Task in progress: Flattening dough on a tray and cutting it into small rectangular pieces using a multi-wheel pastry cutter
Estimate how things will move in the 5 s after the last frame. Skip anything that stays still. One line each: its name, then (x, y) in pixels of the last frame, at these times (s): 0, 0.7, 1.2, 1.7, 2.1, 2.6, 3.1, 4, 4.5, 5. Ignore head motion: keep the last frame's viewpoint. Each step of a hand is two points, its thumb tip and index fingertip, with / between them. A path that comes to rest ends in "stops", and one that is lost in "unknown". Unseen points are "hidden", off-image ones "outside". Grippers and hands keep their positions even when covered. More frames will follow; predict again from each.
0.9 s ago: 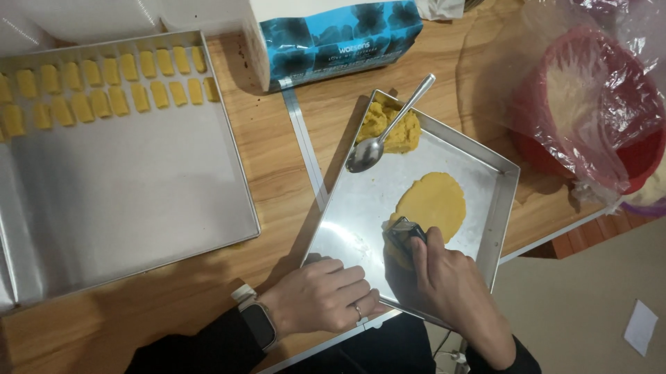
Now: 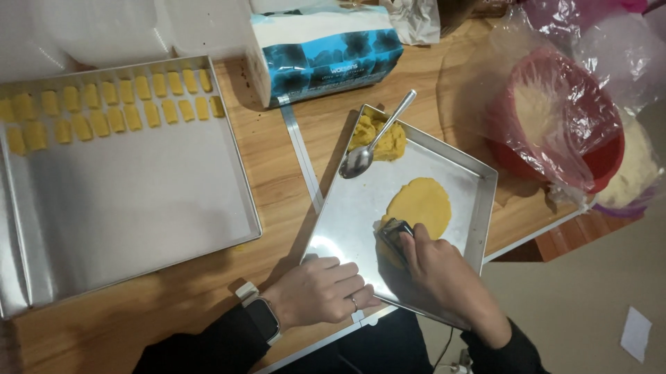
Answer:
small square metal tray: (407, 216) (401, 206) (379, 187) stops
dark rectangular pastry cutter: (401, 244) (397, 237) (374, 220) (372, 216) (368, 218) stops
left hand: (384, 296)/(352, 296) (369, 266)/(351, 276) (304, 238)/(317, 220) (326, 237)/(324, 222) (330, 230)/(314, 225) (324, 232)/(315, 223) (322, 227)/(311, 225) (320, 224)/(310, 225) (321, 224)/(310, 225) (322, 231)/(313, 225)
right hand: (400, 236)/(410, 249) (396, 226)/(413, 239) (433, 197)/(426, 205) (378, 214)/(375, 176) (372, 215)/(372, 183) (375, 210)/(370, 183) (370, 204)/(369, 180) (370, 202)/(370, 183) (369, 199)/(369, 188) (366, 199)/(367, 192)

